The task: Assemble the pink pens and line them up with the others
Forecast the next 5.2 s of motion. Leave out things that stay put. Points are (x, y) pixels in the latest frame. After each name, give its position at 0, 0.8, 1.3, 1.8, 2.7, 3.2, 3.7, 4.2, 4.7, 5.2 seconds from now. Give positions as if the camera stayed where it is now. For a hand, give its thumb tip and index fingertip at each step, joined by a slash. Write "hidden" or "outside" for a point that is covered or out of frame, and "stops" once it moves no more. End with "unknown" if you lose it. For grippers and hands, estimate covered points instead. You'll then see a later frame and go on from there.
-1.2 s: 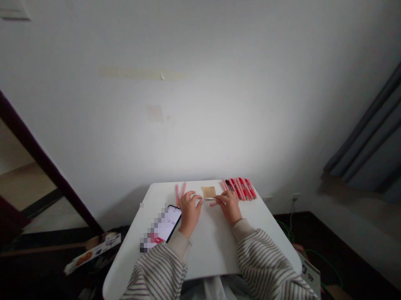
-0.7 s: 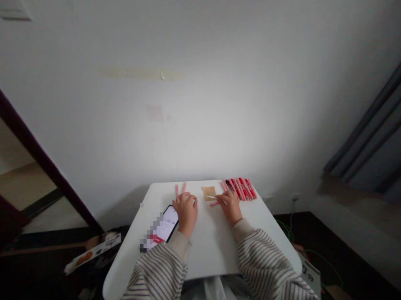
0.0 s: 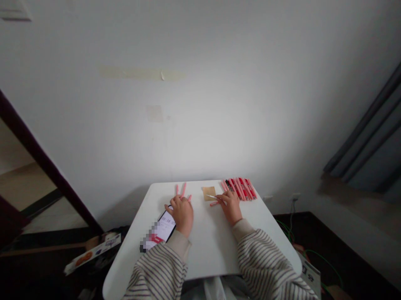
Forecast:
pink pen barrel (front half): (189, 198) (198, 196) (199, 197) (201, 198) (204, 201) (205, 202) (203, 200) (201, 199) (199, 198) (199, 197)
pink pen rear half: (214, 204) (214, 204) (214, 204) (214, 204) (214, 204) (214, 204) (214, 204) (214, 204) (215, 198) (219, 193)
left hand: (188, 200)/(186, 201) (194, 198)/(195, 197) (196, 199)/(197, 197) (196, 200)/(199, 198) (201, 202)/(202, 201) (202, 202)/(203, 201) (200, 201)/(200, 200) (198, 201)/(198, 200) (196, 200)/(196, 199) (194, 200)/(195, 198)

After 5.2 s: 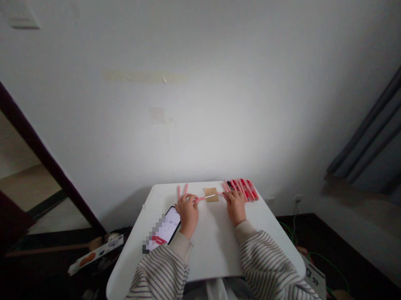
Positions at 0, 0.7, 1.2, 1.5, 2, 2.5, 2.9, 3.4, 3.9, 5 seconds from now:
pink pen barrel (front half): (200, 198) (201, 199) (205, 201) (205, 202) stops
pink pen rear half: (221, 194) (220, 198) (215, 200) stops
left hand: (196, 201)/(197, 199) (197, 201)/(199, 200) (201, 201)/(202, 200) (201, 202)/(202, 201) (205, 205)/(204, 205) (202, 203)/(202, 203) (204, 204)/(204, 202) (205, 203)/(204, 203) (205, 203)/(204, 202) (204, 204)/(204, 205)
right hand: (225, 195)/(223, 193) (222, 198)/(219, 196) (218, 200)/(215, 198) (218, 201)/(215, 199) (218, 200)/(215, 200) (215, 203)/(215, 201) (215, 202)/(214, 201) (216, 202)/(216, 202) (217, 201)/(216, 201) (218, 199)/(217, 201)

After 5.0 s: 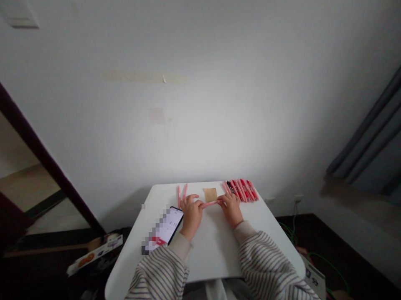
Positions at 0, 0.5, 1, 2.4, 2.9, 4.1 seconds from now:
pink pen barrel (front half): (207, 204) (207, 203) (207, 203) (217, 206) (220, 207) (222, 205)
pink pen rear half: (216, 202) (216, 201) (216, 202) (228, 197) (233, 200) (232, 199)
left hand: (203, 204)/(204, 206) (203, 203)/(203, 204) (204, 203)/(204, 204) (213, 210)/(210, 207) (213, 217)/(209, 208) (212, 217)/(208, 206)
right hand: (218, 200)/(217, 201) (217, 201)/(217, 199) (218, 201)/(217, 201) (237, 189)/(229, 190) (242, 192)/(236, 198) (237, 191)/(234, 192)

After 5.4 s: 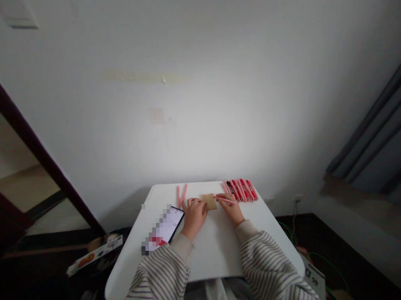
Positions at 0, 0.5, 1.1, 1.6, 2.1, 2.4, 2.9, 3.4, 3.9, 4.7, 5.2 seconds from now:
pink pen barrel (front half): (221, 199) (220, 201) (219, 201) (220, 200) (221, 200) (223, 196) (225, 197) (229, 199) (227, 205) (227, 199) (235, 195)
pink pen rear half: (232, 202) (230, 195) (227, 196) (228, 195) (230, 194) (235, 194) (237, 190) (233, 189) (239, 196) (232, 188) (230, 183)
tan sticky note pad: (209, 201) (210, 205) (210, 204) (211, 204) (212, 204) (211, 204) (209, 201) (207, 192) stops
left hand: (206, 209)/(206, 205) (208, 210)/(207, 207) (209, 212)/(207, 207) (209, 211)/(206, 207) (209, 212)/(207, 207) (208, 212)/(207, 207) (206, 209)/(205, 203) (205, 198)/(205, 195) (204, 198)/(204, 193) (207, 199)/(207, 195) (222, 197)/(222, 191)
right hand: (219, 199)/(217, 198) (217, 203)/(216, 204) (216, 203)/(215, 205) (217, 202)/(216, 204) (219, 201)/(217, 203) (221, 197)/(220, 200) (227, 194)/(224, 196) (227, 195)/(226, 191) (248, 190)/(237, 203) (230, 193)/(228, 187) (233, 189)/(234, 185)

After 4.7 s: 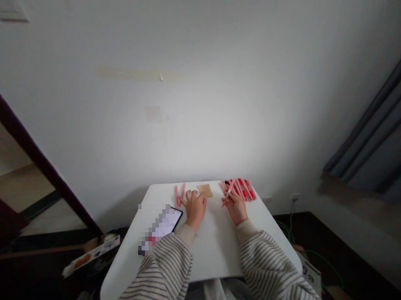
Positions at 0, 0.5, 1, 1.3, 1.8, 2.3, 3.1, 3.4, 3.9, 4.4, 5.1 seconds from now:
pink pen barrel (front half): (226, 198) (233, 194) hidden hidden hidden hidden hidden hidden hidden hidden hidden
pink pen: (182, 193) (182, 193) (182, 193) (182, 193) (182, 193) (182, 193) (182, 193) (184, 190) (199, 191) (207, 199) (209, 198)
left hand: (206, 198)/(205, 194) (221, 196)/(221, 190) unknown
right hand: (229, 191)/(226, 186) (232, 188)/(233, 184) (236, 189)/(235, 186) (235, 188)/(233, 188) (235, 188)/(234, 188) (228, 190)/(225, 188) (215, 197)/(211, 196) (215, 198)/(212, 195) (219, 196)/(215, 192) (216, 198)/(213, 194) (217, 197)/(215, 197)

